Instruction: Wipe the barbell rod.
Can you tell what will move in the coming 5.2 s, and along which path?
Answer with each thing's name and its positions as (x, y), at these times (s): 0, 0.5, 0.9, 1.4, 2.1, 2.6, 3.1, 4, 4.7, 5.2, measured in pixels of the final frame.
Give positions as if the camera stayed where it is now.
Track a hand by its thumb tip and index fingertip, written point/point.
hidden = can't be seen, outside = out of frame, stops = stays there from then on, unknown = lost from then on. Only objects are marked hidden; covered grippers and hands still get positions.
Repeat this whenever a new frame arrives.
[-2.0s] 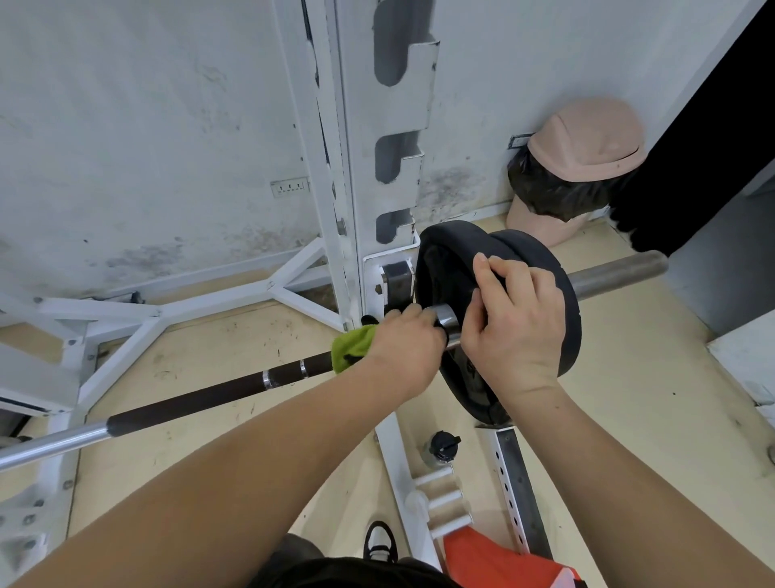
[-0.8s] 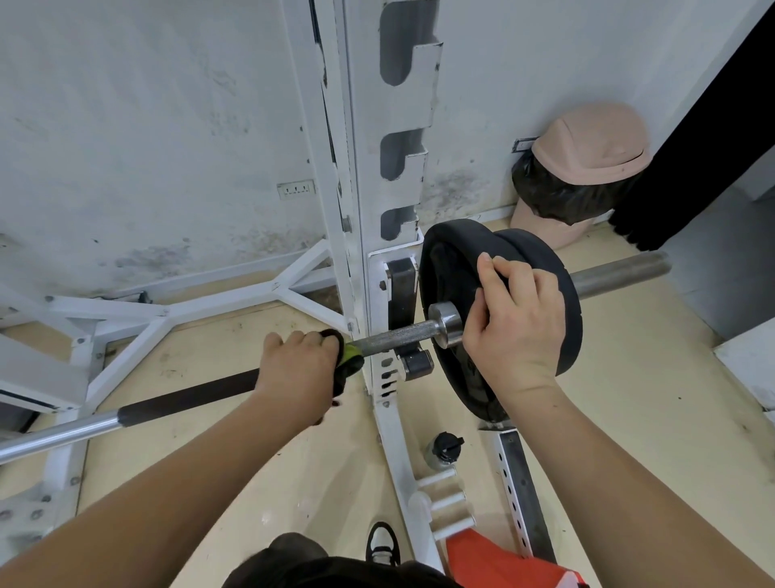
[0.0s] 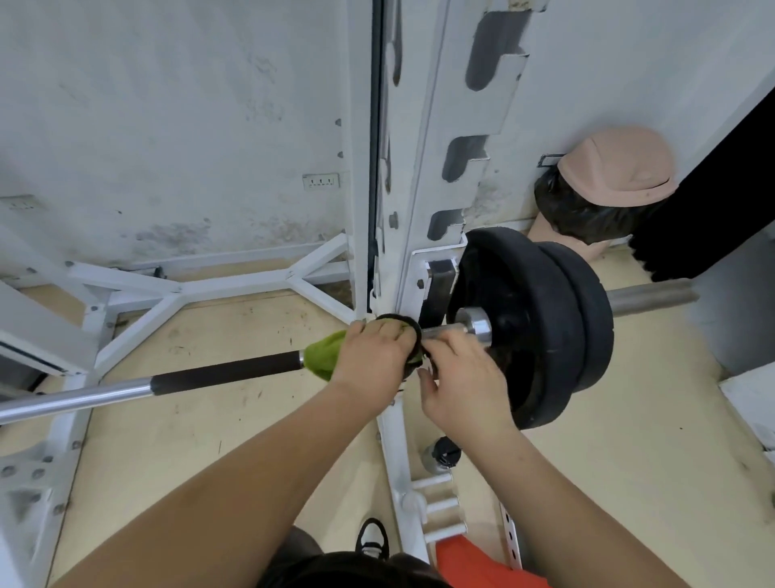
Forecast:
green towel with black trim: (329, 353) (327, 358) (353, 391) (381, 353) (378, 346) (392, 344) (402, 328) (382, 329) (253, 358) (240, 360)
left hand: (397, 366)/(407, 336) (393, 358)/(399, 333) (392, 344)/(383, 339) (382, 354)/(367, 348) (387, 353)/(367, 342) (404, 340)/(389, 337) (391, 340)/(377, 336) (366, 379)/(386, 352) (228, 394)/(242, 366) (210, 396)/(229, 367)
right hand: (427, 371)/(428, 356) (438, 386)/(440, 384) (441, 387)/(441, 386) (443, 387)/(442, 387) (445, 393)/(444, 388) (444, 389)/(442, 386) (445, 390)/(443, 389) (439, 369)/(441, 369) (350, 358)/(356, 352) (352, 347)/(353, 347)

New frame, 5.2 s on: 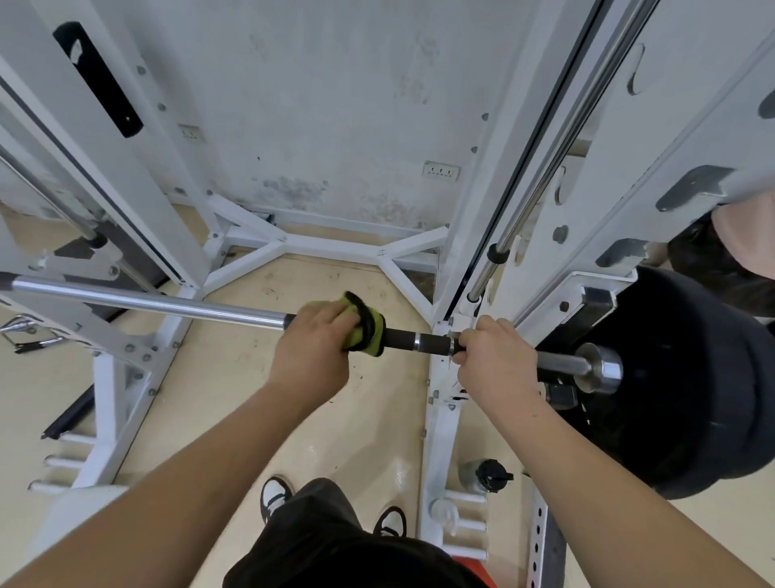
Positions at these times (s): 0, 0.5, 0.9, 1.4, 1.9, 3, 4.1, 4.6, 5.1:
green towel with black trim: (362, 325) (315, 315) (300, 315) (318, 408) (344, 353) (438, 371) (480, 336) (483, 339) (383, 400)
left hand: (329, 348)/(351, 327) (293, 345)/(312, 328) (279, 334)/(298, 326) (308, 382)/(303, 395) (343, 352)/(343, 344) (423, 361)/(421, 360) (489, 344)/(471, 336) (472, 353)/(477, 340) (367, 385)/(364, 384)
right hand: (467, 347)/(466, 347) (427, 343)/(431, 341) (423, 339)/(423, 346) (420, 338)/(420, 343) (415, 337)/(424, 341) (473, 353)/(465, 355) (561, 402)/(536, 380) (565, 401)/(550, 396) (403, 346)/(414, 359)

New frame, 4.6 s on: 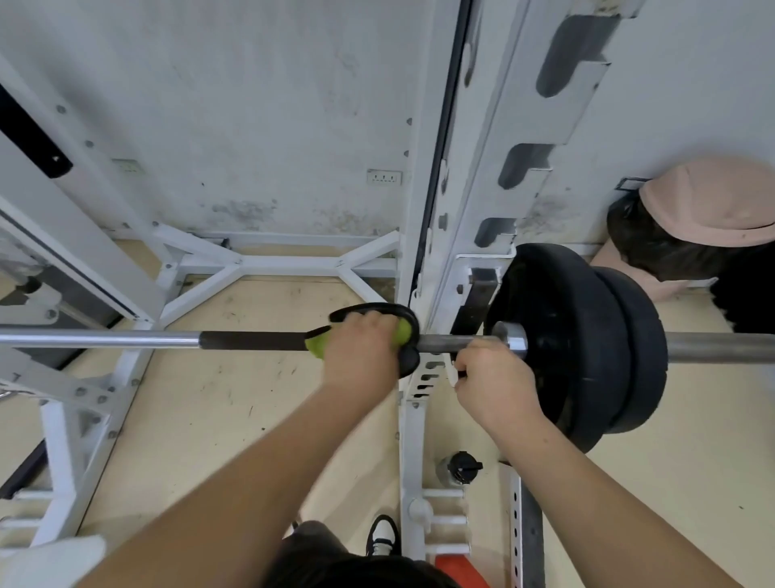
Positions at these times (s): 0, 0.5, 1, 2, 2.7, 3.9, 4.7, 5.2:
green towel with black trim: (394, 330) (299, 401) outside outside outside outside outside outside
left hand: (384, 345)/(389, 331) (281, 389)/(279, 388) outside outside outside outside outside outside
right hand: (475, 378)/(463, 375) (307, 346)/(321, 357) (37, 342)/(53, 349) outside outside outside outside outside

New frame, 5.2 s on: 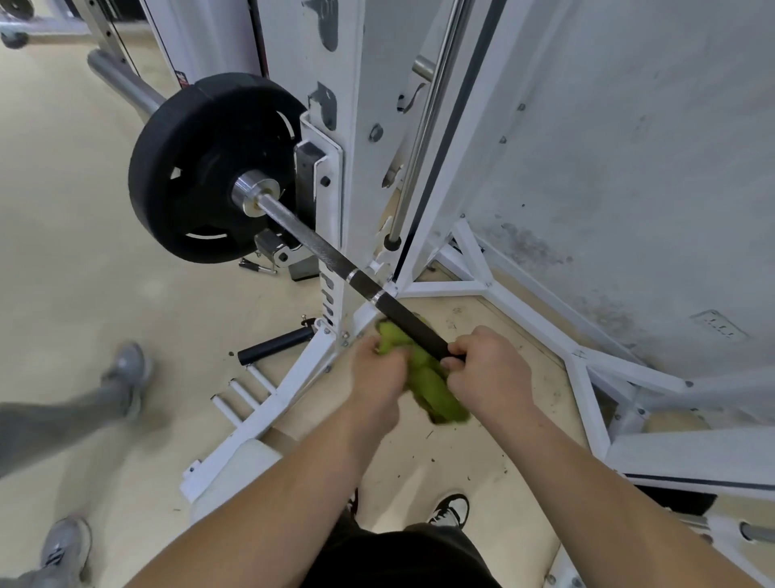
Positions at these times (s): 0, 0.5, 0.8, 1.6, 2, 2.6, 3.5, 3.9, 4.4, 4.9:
green towel with black trim: (424, 373) (417, 369) (442, 381) (409, 258) (431, 323) (477, 338) (344, 224) (345, 238) (366, 247) (362, 258)
left hand: (408, 354)/(403, 343) (388, 340)/(383, 332) (436, 374)/(422, 363) (413, 281)/(410, 276) (494, 371)/(488, 365) (454, 326)/(468, 320) (349, 250)/(346, 236) (313, 264)/(334, 238) (328, 267)/(346, 244) (336, 297)/(349, 267)
right hand: (452, 351)/(448, 348) (454, 349)/(448, 349) (457, 356)/(447, 350) (501, 374)/(484, 376) (532, 380)/(512, 373) (544, 378)/(524, 371) (422, 310)/(421, 310) (388, 306)/(393, 310) stops

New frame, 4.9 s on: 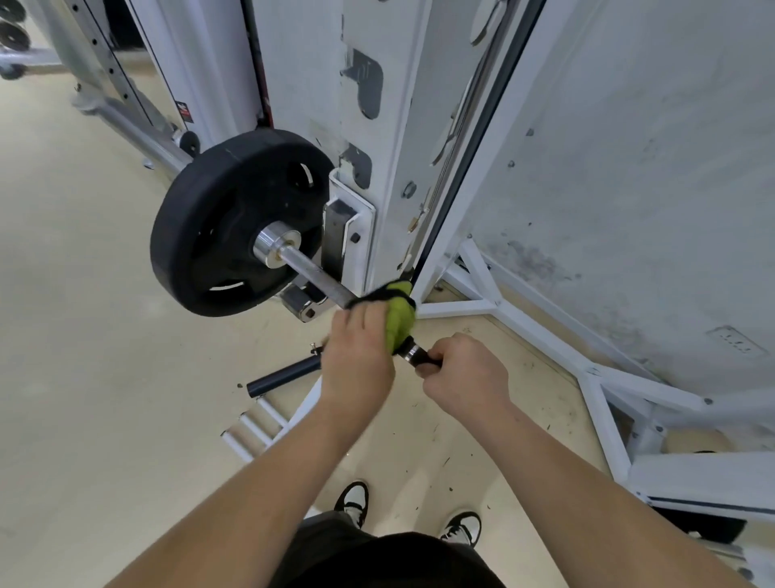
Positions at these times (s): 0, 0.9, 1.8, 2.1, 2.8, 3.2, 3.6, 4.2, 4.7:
green towel with black trim: (395, 314) (400, 376) (410, 416) (393, 268) (365, 307) (304, 248) (283, 245) (291, 273) (298, 278)
left hand: (369, 357)/(381, 324) (397, 371)/(386, 362) (393, 375)/(385, 366) (377, 295)/(388, 277) (423, 342)/(427, 322) (273, 235)/(275, 212) (304, 284)/(306, 262) (299, 321)/(316, 303) (300, 319)/(318, 305)
right hand: (427, 365)/(428, 370) (426, 363)/(429, 368) (426, 365)/(429, 369) (426, 364)/(428, 367) (437, 367)/(437, 373) (397, 338)/(417, 348) (382, 326)/(392, 335) (380, 326)/(386, 333) (379, 326)/(385, 335)

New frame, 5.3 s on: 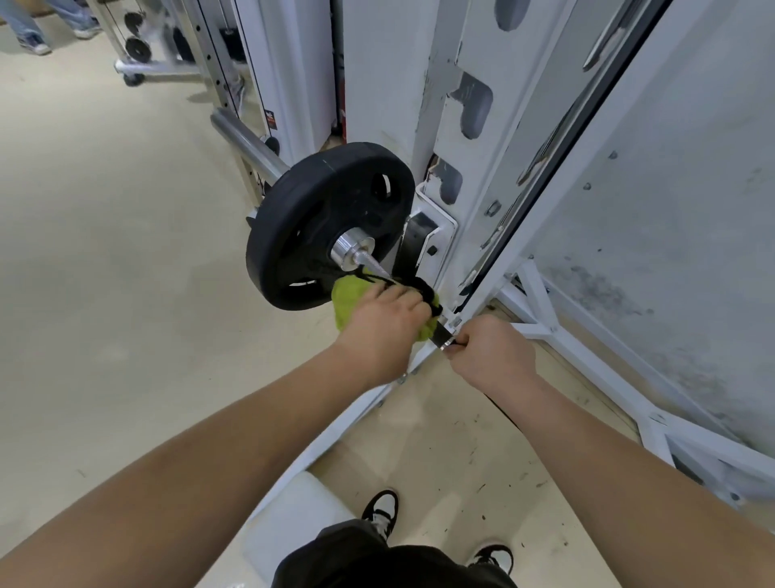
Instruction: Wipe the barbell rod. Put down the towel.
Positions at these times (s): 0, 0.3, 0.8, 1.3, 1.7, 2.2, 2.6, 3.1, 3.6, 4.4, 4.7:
green towel with black trim: (369, 295) (400, 280) (355, 278) (389, 458) (427, 353) (431, 348) (410, 358) (474, 436) (509, 416) outside outside
left hand: (396, 344)/(416, 328) (368, 282)/(371, 261) (373, 315)/(390, 290) (375, 398)/(370, 395) (427, 356)/(418, 339) (428, 355)/(426, 342) (413, 350)/(411, 334) (461, 386)/(459, 368) (558, 461)/(574, 456) outside (382, 579)/(421, 576)
right hand: (453, 348)/(465, 361) (454, 347)/(469, 362) (457, 345)/(463, 359) (455, 348)/(462, 362) (454, 346)/(458, 355) (455, 346)/(458, 355) (459, 348)/(460, 361) (525, 404)/(513, 405) (631, 559)/(618, 586) outside outside

